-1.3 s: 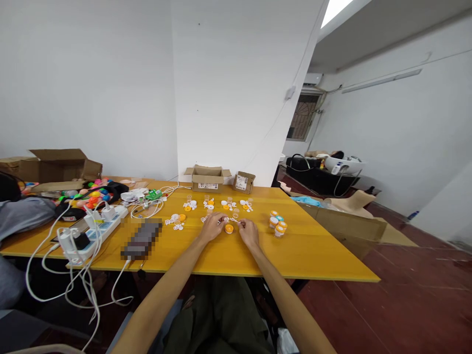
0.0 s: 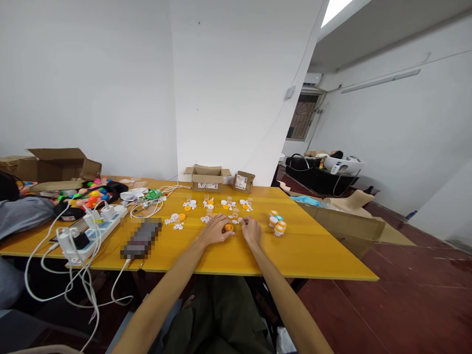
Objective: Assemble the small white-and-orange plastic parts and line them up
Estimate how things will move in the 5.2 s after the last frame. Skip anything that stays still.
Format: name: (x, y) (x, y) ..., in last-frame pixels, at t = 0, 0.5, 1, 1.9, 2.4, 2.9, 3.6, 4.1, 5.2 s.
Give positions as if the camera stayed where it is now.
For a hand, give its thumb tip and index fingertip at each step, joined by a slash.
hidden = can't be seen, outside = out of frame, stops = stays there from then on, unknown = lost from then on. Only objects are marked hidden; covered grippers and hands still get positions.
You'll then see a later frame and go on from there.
left hand: (233, 233)/(233, 228) (231, 234)/(232, 230) (230, 227)/(232, 223) (230, 226)/(232, 220) (231, 223)/(231, 218) (226, 214)/(228, 218) (231, 224)/(231, 229) (229, 223)/(229, 229) (229, 226)/(232, 220)
right hand: (240, 221)/(238, 222) (240, 221)/(236, 219) (232, 217)/(230, 220) (231, 221)/(231, 220) (231, 222)/(232, 220) (229, 223)/(229, 220) (235, 218)/(234, 216) (232, 221)/(230, 218) (230, 222)/(231, 221)

